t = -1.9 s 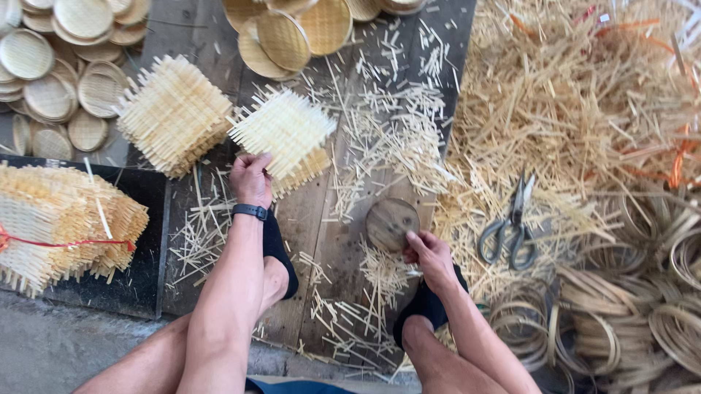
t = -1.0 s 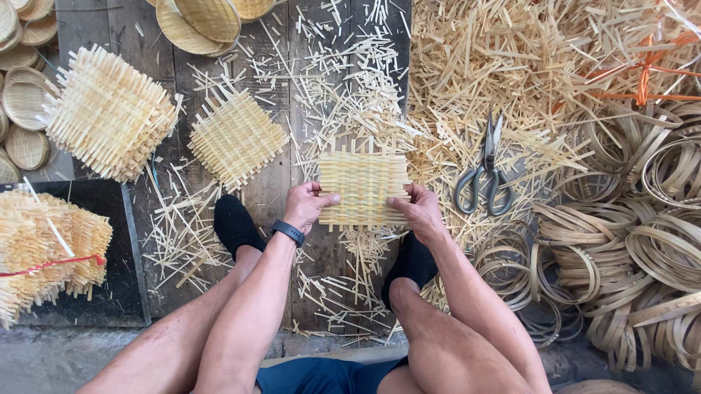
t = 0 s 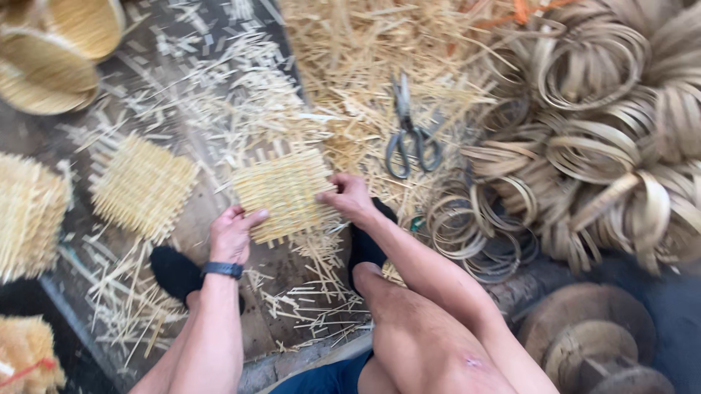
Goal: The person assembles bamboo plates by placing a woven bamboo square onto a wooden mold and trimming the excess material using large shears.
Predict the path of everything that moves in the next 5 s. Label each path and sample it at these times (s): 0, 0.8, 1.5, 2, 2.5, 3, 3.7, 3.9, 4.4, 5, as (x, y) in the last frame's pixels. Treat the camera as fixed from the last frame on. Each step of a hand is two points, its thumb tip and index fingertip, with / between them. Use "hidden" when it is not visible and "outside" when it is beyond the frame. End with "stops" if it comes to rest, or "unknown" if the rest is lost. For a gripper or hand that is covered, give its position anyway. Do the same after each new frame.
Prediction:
woven bamboo square: (285, 194) (278, 240) stops
thin bamboo ring: hidden (497, 160) (338, 292) (330, 303) (345, 283) (279, 227) (296, 212) (295, 221) (288, 200) (296, 178)
left hand: (263, 212)/(254, 202) (341, 206)/(342, 187) (300, 234)/(289, 242) (232, 206)/(285, 257) (248, 190)/(292, 239) (228, 186)/(247, 207) (238, 174)/(248, 197) (247, 180)/(257, 202) (235, 176)/(243, 195) (268, 182)/(263, 179)
right hand: (316, 197)/(324, 191) (538, 197)/(525, 198) (358, 267)/(354, 256) (288, 267)/(282, 253) (302, 257)/(297, 242) (320, 176)/(304, 192) (328, 152)/(331, 189) (315, 167)/(325, 196) (312, 164)/(319, 193) (321, 166)/(325, 159)

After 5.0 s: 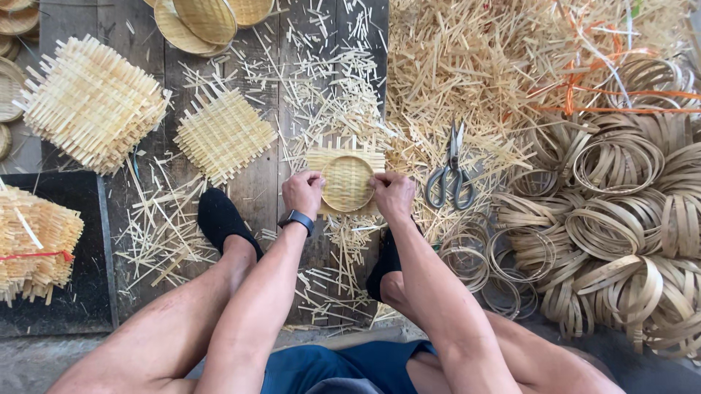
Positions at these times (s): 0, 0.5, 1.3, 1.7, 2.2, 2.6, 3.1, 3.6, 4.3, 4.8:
woven bamboo square: (346, 178) (346, 178) (346, 178) (361, 187) (358, 190) (354, 184) (345, 152) (340, 181) (350, 167) (359, 167)
round wooden mold: hidden hidden hidden hidden hidden hidden (365, 170) (347, 181) (356, 166) (365, 165)
large metal shears: (452, 170) (452, 170) (452, 170) (452, 170) (452, 170) (452, 170) (452, 170) (438, 173) (442, 198) (405, 184)
thin bamboo ring: (347, 183) (348, 183) (355, 188) (363, 192) (360, 193) (356, 187) (352, 184) (347, 181) (355, 165) (365, 165)
left hand: (322, 178)/(319, 174) (322, 179)/(319, 172) (331, 180)/(327, 174) (361, 167)/(362, 157) (369, 163)/(361, 165) (366, 155)/(355, 161) (353, 185)/(359, 183) (357, 193)/(343, 163) (363, 179)/(357, 154) (368, 180)/(367, 156)
right hand: (373, 180)/(377, 176) (374, 183)/(377, 177) (380, 188)/(386, 182) (380, 188)/(377, 202) (381, 178)/(387, 186) (382, 173)/(384, 180) (515, 174)/(518, 175) (429, 203)/(446, 193) (425, 211)/(438, 214) (421, 192)/(430, 189)

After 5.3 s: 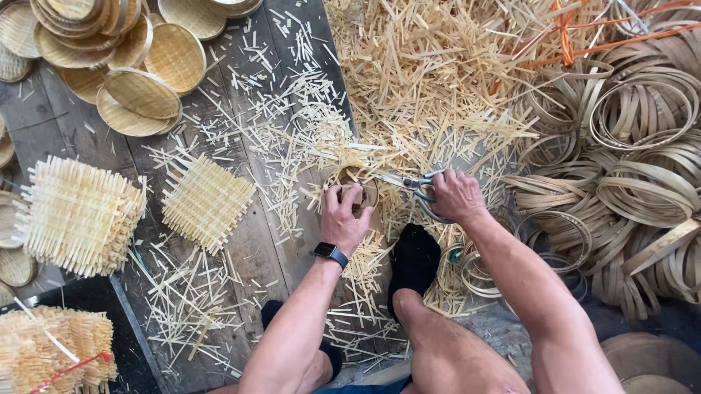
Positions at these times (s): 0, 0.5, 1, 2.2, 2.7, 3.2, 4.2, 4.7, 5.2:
woven bamboo square: (352, 188) (350, 193) (352, 194) (354, 200) (354, 204) (351, 205) (353, 218) (347, 219) (347, 216)
round wooden mold: (352, 192) (352, 196) (352, 196) (355, 201) (354, 205) (352, 206) (353, 215) (348, 217) (358, 227)
large metal shears: (414, 186) (406, 184) (398, 186) (403, 188) (400, 191) (401, 192) (447, 168) stops
thin bamboo ring: (352, 189) (351, 195) (352, 195) (355, 200) (354, 204) (351, 205) (353, 217) (348, 218) (346, 216)
left hand: (361, 209)/(356, 188) (359, 210)/(355, 187) (357, 211)/(360, 191) (358, 212)/(351, 186) (339, 215)/(360, 195) (354, 221)/(366, 197) (336, 197)/(335, 195) (333, 225)/(338, 225) (332, 208)/(335, 201)
right hand: (427, 194)/(443, 181) (418, 197)/(433, 178) (410, 199)/(430, 180) (411, 204)/(431, 185) (408, 205)/(430, 186) (417, 198)/(433, 191) (373, 198)/(374, 202) (371, 214)/(374, 221) (350, 230)/(357, 228)

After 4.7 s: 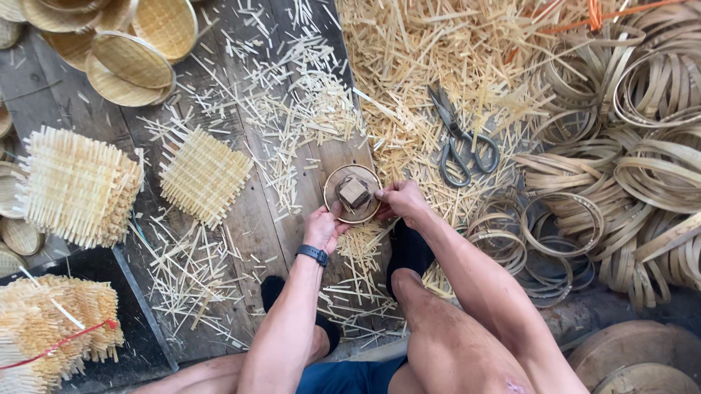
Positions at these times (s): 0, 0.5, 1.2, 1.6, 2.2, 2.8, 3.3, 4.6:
woven bamboo square: (205, 176) (205, 176) (205, 176) (205, 176) (162, 150) (340, 188) (340, 189) (350, 188)
round wooden mold: (353, 193) (362, 203) (359, 202) (344, 190) (343, 190) hidden hidden hidden
left hand: (338, 201)/(343, 200) (336, 182)/(340, 176) (284, 143)/(299, 160) (296, 190)/(277, 173) (167, 175)/(162, 165) (308, 197)/(288, 181) (316, 199)/(309, 191) (281, 185)/(262, 175)
right hand: (376, 190)/(379, 197) (354, 206)/(361, 204) (373, 204)/(363, 202) (359, 189)/(357, 195) (375, 185)/(371, 190) (369, 189)/(372, 182) (370, 187)/(374, 181) (557, 120)/(568, 128)

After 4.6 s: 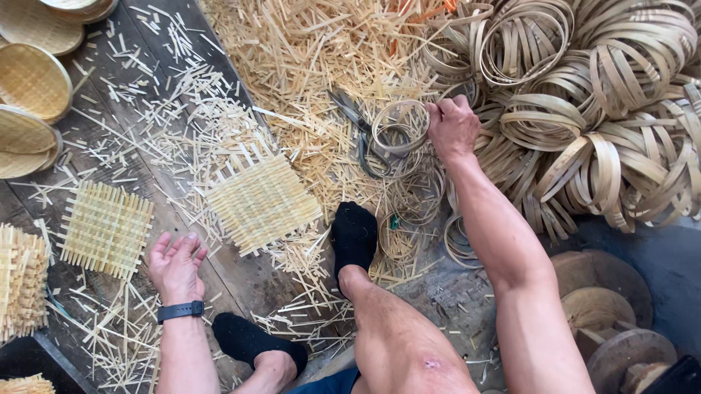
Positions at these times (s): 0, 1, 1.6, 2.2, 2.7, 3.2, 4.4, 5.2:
thin bamboo ring: hidden (445, 86) (315, 356) (251, 289) (232, 255) (261, 213) stops
bunch of small bamboo rings: (400, 127) (387, 171) stops
left hand: (193, 237)/(169, 233) (174, 248)/(157, 243) (202, 247)/(253, 307) (172, 270)/(198, 275) (183, 248)/(197, 262) (236, 222)/(227, 213) (236, 224)/(229, 224) (237, 219)/(228, 215)
right hand: (428, 104)/(439, 108) (471, 102)/(463, 104) (277, 325)/(269, 330) (270, 237)/(278, 265) (255, 230)/(276, 252) (284, 205)/(289, 195) (281, 202)/(284, 192) (281, 197)/(285, 189)

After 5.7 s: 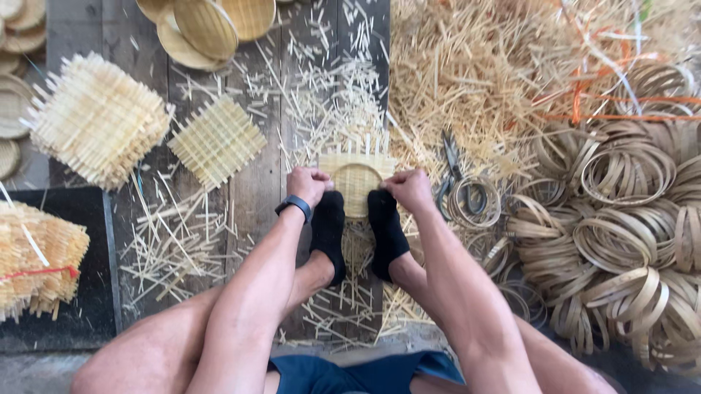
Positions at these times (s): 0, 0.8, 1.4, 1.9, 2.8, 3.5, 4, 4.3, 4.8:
woven bamboo square: (357, 184) (348, 192) (364, 189) (367, 181) (366, 186) (375, 189) (381, 125) (369, 148) (368, 149)
round wooden mold: hidden hidden hidden hidden hidden (342, 195) (348, 169) (348, 182) (349, 181)
large metal shears: (456, 177) (456, 177) (456, 177) (456, 177) (456, 177) (443, 179) (431, 185) (427, 204) (399, 195)
thin bamboo ring: (357, 189) (362, 197) (361, 196) (358, 196) (355, 191) (342, 194) (348, 168) (347, 181) (349, 181)
bunch of small bamboo rings: (475, 202) (475, 202) (475, 202) (475, 202) (475, 202) (489, 184) (483, 182) stops
left hand: (329, 185)/(327, 178) (365, 174)/(364, 171) (367, 170)/(363, 171) (365, 168)/(362, 169) (346, 166)/(343, 169) (338, 216)/(331, 189) (353, 191)/(352, 164) (344, 194)/(354, 170) (348, 195)/(349, 174)
right hand: (385, 183)/(390, 181) (352, 217)/(351, 225) (355, 219)/(348, 227) (381, 182)/(382, 191) (385, 182)/(387, 185) (448, 200)/(452, 190) (430, 217)/(443, 205) (414, 215)/(432, 222) (412, 205)/(422, 200)

